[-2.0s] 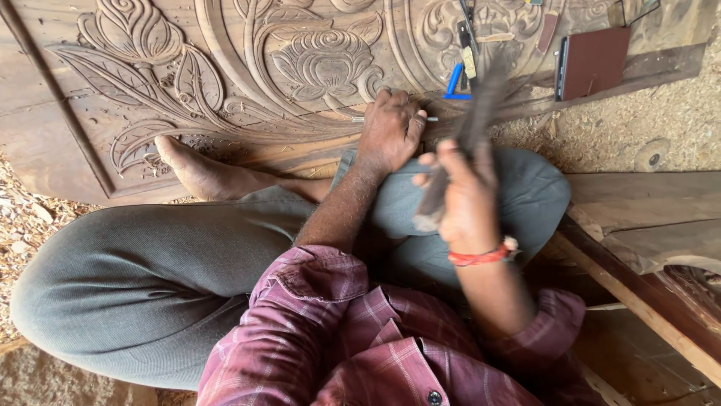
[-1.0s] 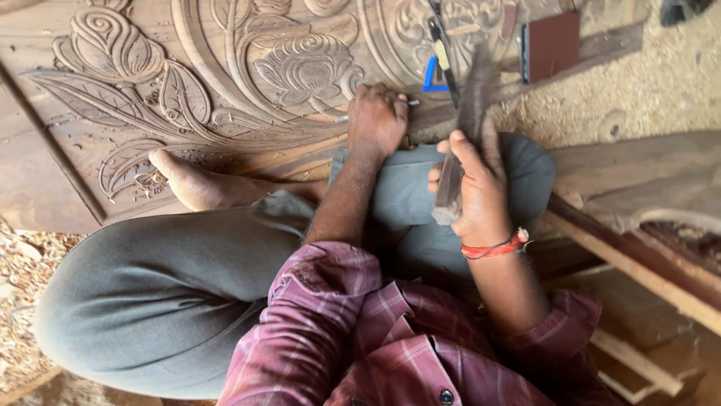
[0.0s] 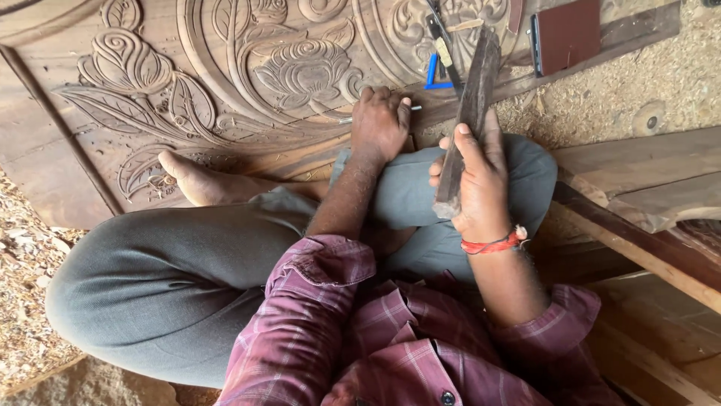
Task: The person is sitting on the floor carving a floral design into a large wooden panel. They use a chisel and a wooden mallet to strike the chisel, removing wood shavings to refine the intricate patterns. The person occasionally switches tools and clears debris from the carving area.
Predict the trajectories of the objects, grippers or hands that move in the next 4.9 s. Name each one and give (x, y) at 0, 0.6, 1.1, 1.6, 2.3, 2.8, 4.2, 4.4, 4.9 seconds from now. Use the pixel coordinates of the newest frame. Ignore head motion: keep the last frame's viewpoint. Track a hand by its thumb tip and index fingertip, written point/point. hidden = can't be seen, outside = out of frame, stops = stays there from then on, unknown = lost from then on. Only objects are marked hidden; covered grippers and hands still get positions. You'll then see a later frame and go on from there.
dark wooden stick mallet: (469, 122) (437, 133) (423, 135) (428, 135) (416, 131) (444, 134) (422, 137) (403, 139) (414, 140)
thin metal chisel: (380, 114) (382, 110) (375, 112) (372, 114) (367, 114) (369, 113) (359, 111) stops
left hand: (406, 100)/(400, 99) (408, 96)/(403, 95) (403, 95)/(399, 98) (397, 96)/(394, 103) (393, 95)/(388, 102) (394, 96)/(387, 101) (385, 94)/(379, 99) stops
right hand: (462, 130)/(473, 107) (422, 141)/(451, 116) (416, 140)/(443, 119) (420, 139)/(448, 118) (410, 137)/(437, 117) (433, 132)/(453, 119) (416, 141)/(441, 124) (399, 146)/(422, 124) (395, 146)/(425, 123)

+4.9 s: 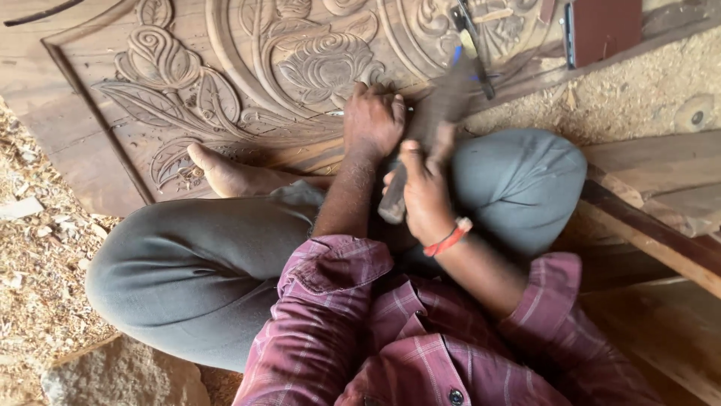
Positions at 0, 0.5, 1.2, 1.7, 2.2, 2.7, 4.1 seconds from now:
dark wooden stick mallet: (428, 138) (435, 132) (421, 135) (424, 128) (467, 95) (463, 94) (453, 95)
thin metal chisel: (370, 111) (366, 111) (350, 111) (348, 109) hidden hidden (261, 38)
left hand: (397, 95)/(393, 100) (393, 96)/(387, 103) (379, 97)/(369, 98) (382, 97)/(368, 105) (317, 36)/(299, 40) (277, 43)/(273, 55) (269, 36)/(250, 17)
right hand: (408, 145)/(440, 121) (405, 145)/(438, 120) (403, 144)/(433, 122) (414, 142)/(440, 114) (463, 119)/(483, 85) (457, 112)/(471, 77) (444, 116)/(463, 78)

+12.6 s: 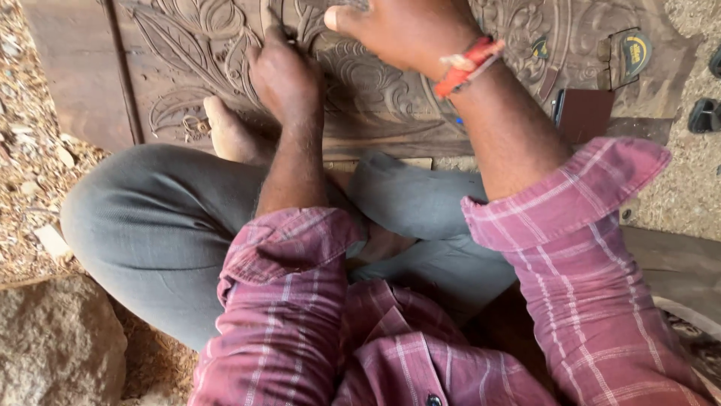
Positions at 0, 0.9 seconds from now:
thin metal chisel: (282, 39) (302, 61)
left hand: (285, 52)/(278, 39) (308, 76)/(298, 77)

